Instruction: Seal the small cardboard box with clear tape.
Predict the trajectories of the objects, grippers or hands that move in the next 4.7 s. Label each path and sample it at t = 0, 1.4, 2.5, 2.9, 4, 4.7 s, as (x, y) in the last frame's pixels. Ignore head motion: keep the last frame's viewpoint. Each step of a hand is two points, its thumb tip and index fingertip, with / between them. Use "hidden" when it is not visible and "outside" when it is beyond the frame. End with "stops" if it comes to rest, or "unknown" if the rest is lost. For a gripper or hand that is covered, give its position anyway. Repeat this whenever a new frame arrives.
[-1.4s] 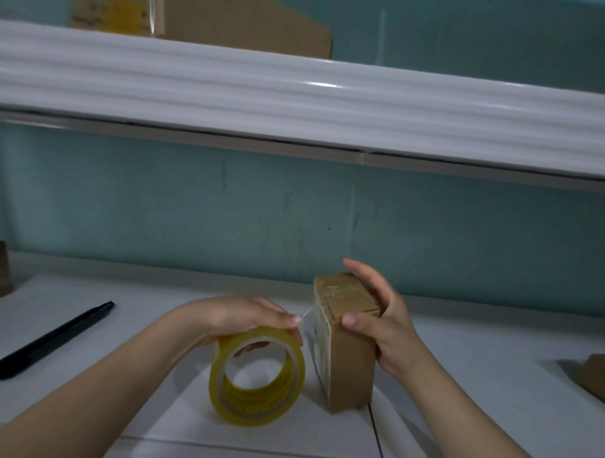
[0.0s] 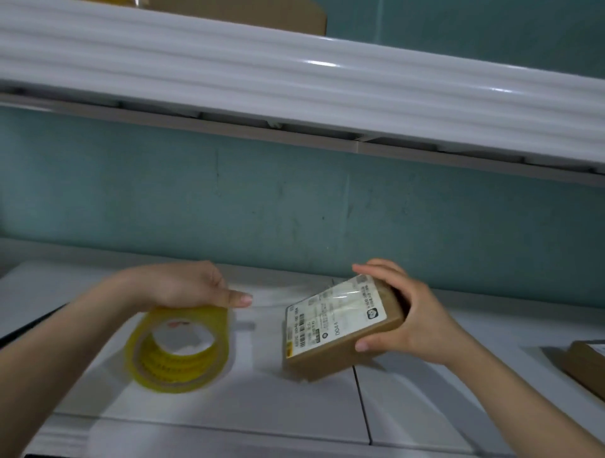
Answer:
roll of clear yellowish tape: (179, 347) (218, 355) (264, 328) (280, 325) (229, 325) (250, 340)
small cardboard box with yellowish label: (344, 327) (334, 355) (338, 336) (342, 340) (347, 326) (347, 352)
left hand: (259, 292)/(214, 310) (292, 348)/(247, 335) (324, 288)/(269, 291) (334, 281)/(314, 302) (296, 285)/(244, 309) (324, 324)/(272, 326)
right hand: (357, 354)/(348, 268) (302, 404)/(311, 306) (327, 349)/(341, 266) (323, 341)/(322, 260) (355, 347)/(351, 262) (367, 371)/(376, 297)

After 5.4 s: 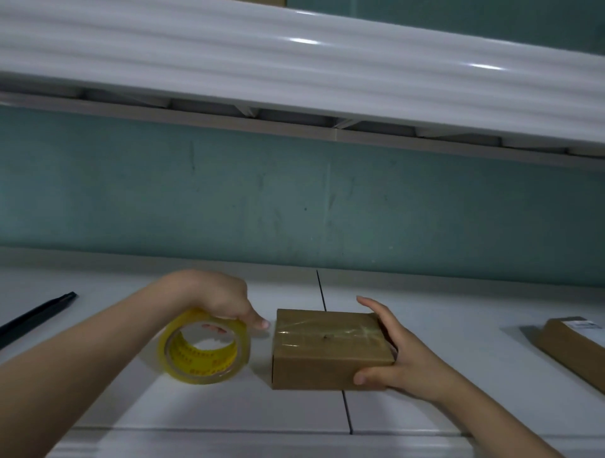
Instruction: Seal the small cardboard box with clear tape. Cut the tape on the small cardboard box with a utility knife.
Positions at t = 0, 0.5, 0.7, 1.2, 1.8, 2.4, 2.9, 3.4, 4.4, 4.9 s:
roll of clear yellowish tape: (203, 346) (209, 346) (211, 347) (187, 353) (138, 343) stops
small cardboard box with yellowish label: (333, 348) (327, 348) (330, 351) (324, 348) (279, 339) stops
black utility knife: (28, 323) (28, 323) (28, 323) (28, 323) (28, 323) (11, 329) outside (12, 297) (358, 272) (283, 317)
left hand: (273, 326)/(223, 333) (273, 331)/(234, 336) (275, 330)/(236, 334) (239, 327)/(229, 333) (188, 284)/(161, 312) (127, 280)/(116, 286) outside (18, 300)/(2, 324) (294, 283)/(284, 259) (173, 337)/(185, 294)
right hand: (352, 385)/(354, 299) (287, 390)/(290, 290) (276, 388)/(284, 295) (290, 381)/(273, 305) (241, 375)/(224, 307) (191, 312)/(193, 269) (69, 286)/(73, 254) (85, 278)/(94, 260) (361, 245)/(356, 254) (249, 297)/(249, 277)

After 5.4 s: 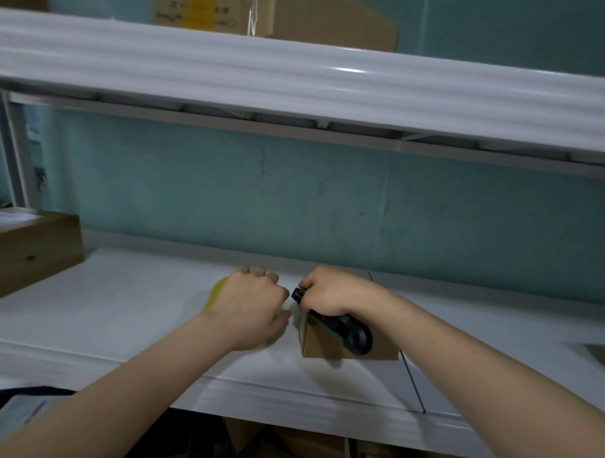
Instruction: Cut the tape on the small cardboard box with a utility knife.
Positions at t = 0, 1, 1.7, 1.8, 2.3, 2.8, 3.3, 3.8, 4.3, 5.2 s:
roll of clear yellowish tape: (240, 313) (231, 307) (270, 310) (276, 309) (312, 297) (354, 290) (334, 300) (351, 316) (361, 295) (323, 302)
black utility knife: (333, 322) (360, 296) (416, 325) (414, 339) (433, 349) stops
left hand: (291, 310)/(272, 299) (271, 295)/(261, 297) (283, 266)/(292, 274) (289, 265)/(299, 269) (341, 261)/(351, 265) (378, 274)/(370, 256) (377, 228)/(386, 258) (394, 263)/(382, 285) (403, 257)/(387, 266) (376, 287)/(359, 241)
right hand: (307, 304)/(310, 308) (318, 310)/(308, 313) (392, 296)/(394, 299) (389, 309)/(394, 317) (347, 266)/(338, 235) (368, 231)/(376, 227) (391, 234)/(388, 228) (415, 285)/(399, 257) (427, 269)/(405, 245) (404, 262)/(396, 189)

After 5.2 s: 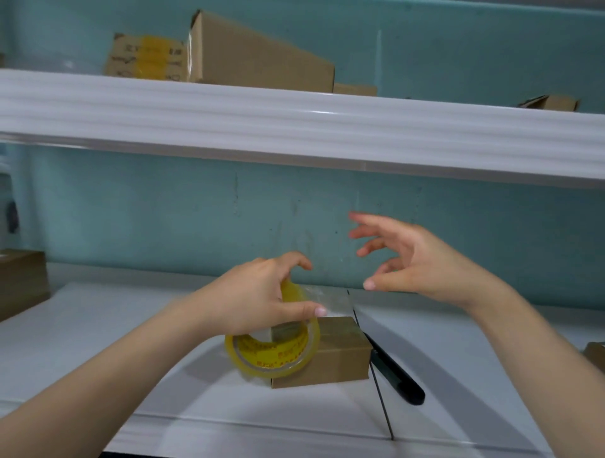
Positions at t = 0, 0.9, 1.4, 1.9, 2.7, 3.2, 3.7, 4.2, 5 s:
roll of clear yellowish tape: (272, 332) (272, 331) (200, 328) (196, 325) (223, 353) stops
small cardboard box with yellowish label: (320, 351) (320, 351) (320, 351) (320, 351) (320, 351) (317, 346) (321, 340) (322, 301) (313, 344)
left hand: (328, 313)/(316, 265) (323, 329)/(319, 265) (236, 324)/(222, 280) (212, 313)/(207, 297) (226, 334)/(213, 327) (294, 361)/(279, 327) (288, 346)/(286, 329) (279, 268)/(274, 249) (328, 340)/(331, 328)
right hand: (356, 285)/(345, 213) (329, 293)/(334, 302) (346, 313)/(348, 291) (340, 329)/(340, 305) (341, 356)/(334, 310) (339, 354)/(325, 301) (319, 354)/(334, 300) (325, 304)/(319, 303) (327, 332)/(317, 327)

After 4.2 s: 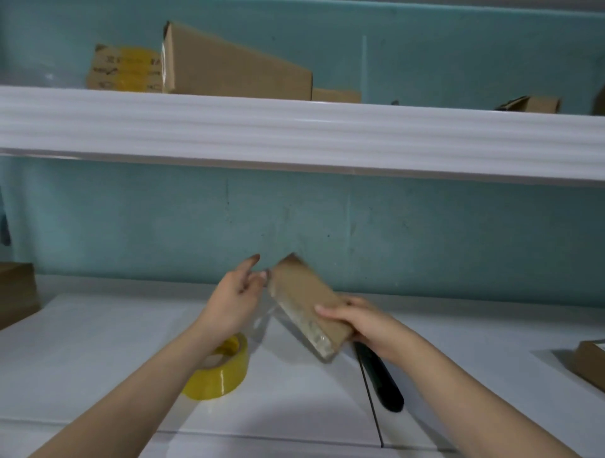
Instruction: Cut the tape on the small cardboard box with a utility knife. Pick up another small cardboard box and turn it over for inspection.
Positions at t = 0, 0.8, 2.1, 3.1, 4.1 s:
small cardboard box with yellowish label: (310, 307) (303, 350) (300, 353) (295, 348) (295, 348)
left hand: (267, 275)/(262, 256) (317, 346)/(320, 334) (292, 313)/(273, 324) (333, 269)/(340, 253) (507, 303)/(504, 282)
right hand: (312, 310)/(308, 309) (317, 338)/(308, 333) (308, 360)/(321, 362) (469, 290)/(465, 284) outside

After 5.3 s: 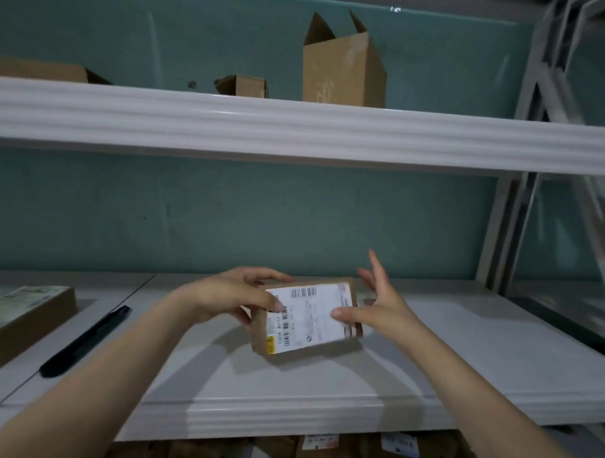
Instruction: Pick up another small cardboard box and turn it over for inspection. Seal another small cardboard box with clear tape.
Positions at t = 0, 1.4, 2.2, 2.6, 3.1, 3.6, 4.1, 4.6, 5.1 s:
small cardboard box with white label: (306, 316) (276, 289) (274, 287) (272, 284) (265, 287) (272, 328) (267, 333) (267, 333) hidden
left hand: (282, 311)/(295, 283) (274, 292)/(285, 289) (261, 288)/(270, 297) (256, 277)/(271, 282) (273, 310)/(246, 281) (239, 314)/(234, 331) (218, 275)/(213, 295) outside outside
right hand: (328, 316)/(364, 251) (283, 288)/(281, 286) (289, 307)/(291, 286) (294, 302)/(288, 274) (287, 301)/(285, 277) (307, 290)/(296, 306) (299, 271)/(292, 267) (104, 257)/(91, 262) outside

